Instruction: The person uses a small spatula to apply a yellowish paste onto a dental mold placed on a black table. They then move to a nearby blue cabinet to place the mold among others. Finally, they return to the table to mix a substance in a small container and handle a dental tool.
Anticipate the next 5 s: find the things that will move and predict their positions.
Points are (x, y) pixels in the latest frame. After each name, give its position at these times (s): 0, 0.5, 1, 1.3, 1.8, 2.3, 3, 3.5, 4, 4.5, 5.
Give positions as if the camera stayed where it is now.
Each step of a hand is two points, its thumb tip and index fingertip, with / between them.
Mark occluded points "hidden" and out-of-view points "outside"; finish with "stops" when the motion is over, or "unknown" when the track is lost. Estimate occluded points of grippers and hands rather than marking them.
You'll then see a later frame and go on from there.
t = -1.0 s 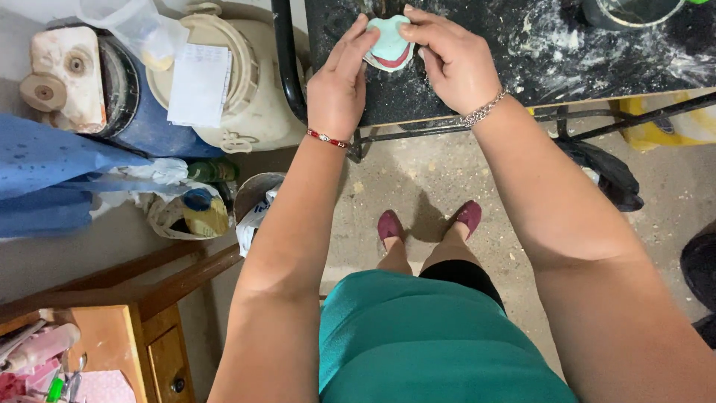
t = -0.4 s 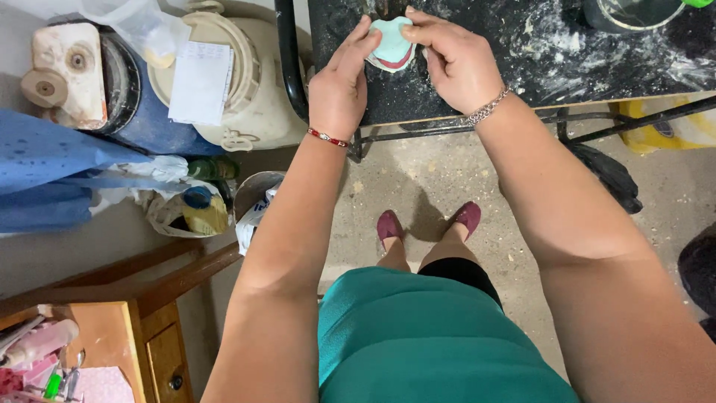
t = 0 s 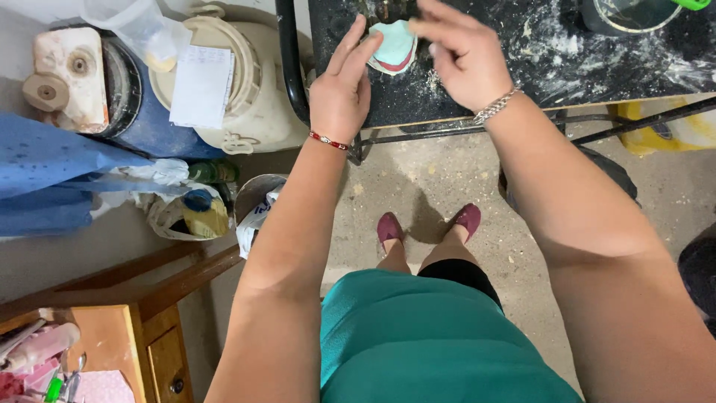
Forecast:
brass dental articulator: (386, 9) (386, 6) (386, 15) (386, 20) (385, 16) (382, 15) (377, 1) outside outside outside outside
left hand: (354, 71)/(377, 37) (350, 74)/(367, 41) (365, 58)/(341, 26) (372, 55)/(342, 28) (369, 55)/(343, 32) (367, 56)/(341, 34) (381, 44)/(344, 21) (380, 44)/(340, 23) (375, 45)/(336, 24) (374, 45)/(336, 25) (366, 45)/(341, 21)
right hand: (438, 40)/(413, 18) (434, 5)/(420, 8) (429, 23)/(421, 13) (414, 32)/(410, 14) (407, 38)/(413, 14) (407, 37)/(411, 13) outside outside (396, 41)/(406, 18) (398, 40)/(402, 24) (459, 26)/(455, 6)

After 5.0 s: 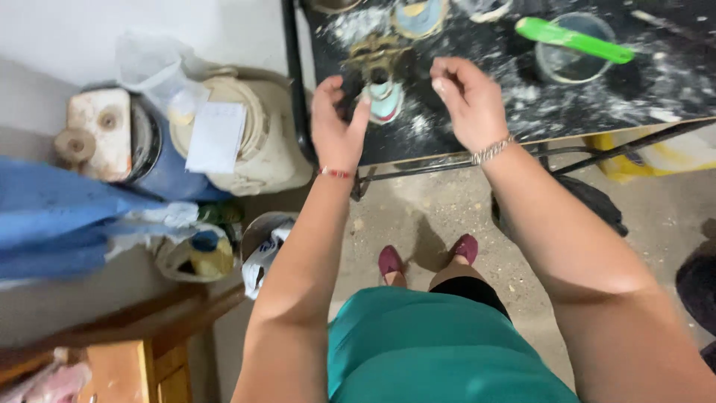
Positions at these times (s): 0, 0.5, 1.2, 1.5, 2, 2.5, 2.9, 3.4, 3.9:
translucent white plastic bag: hidden outside outside outside (317, 19) (365, 41) (361, 26) stops
left hand: (366, 100)/(345, 82) (417, 165)/(408, 142) (576, 98)/(569, 74) (579, 43)/(549, 18) (297, 15)/(307, 2) (359, 23)/(363, 13) outside (621, 10)/outside (582, 8)/outside
right hand: (439, 84)/(435, 69) outside outside outside/(614, 9) (519, 96)/(507, 60) (536, 134)/(540, 102) (563, 134)/(571, 101) outside outside

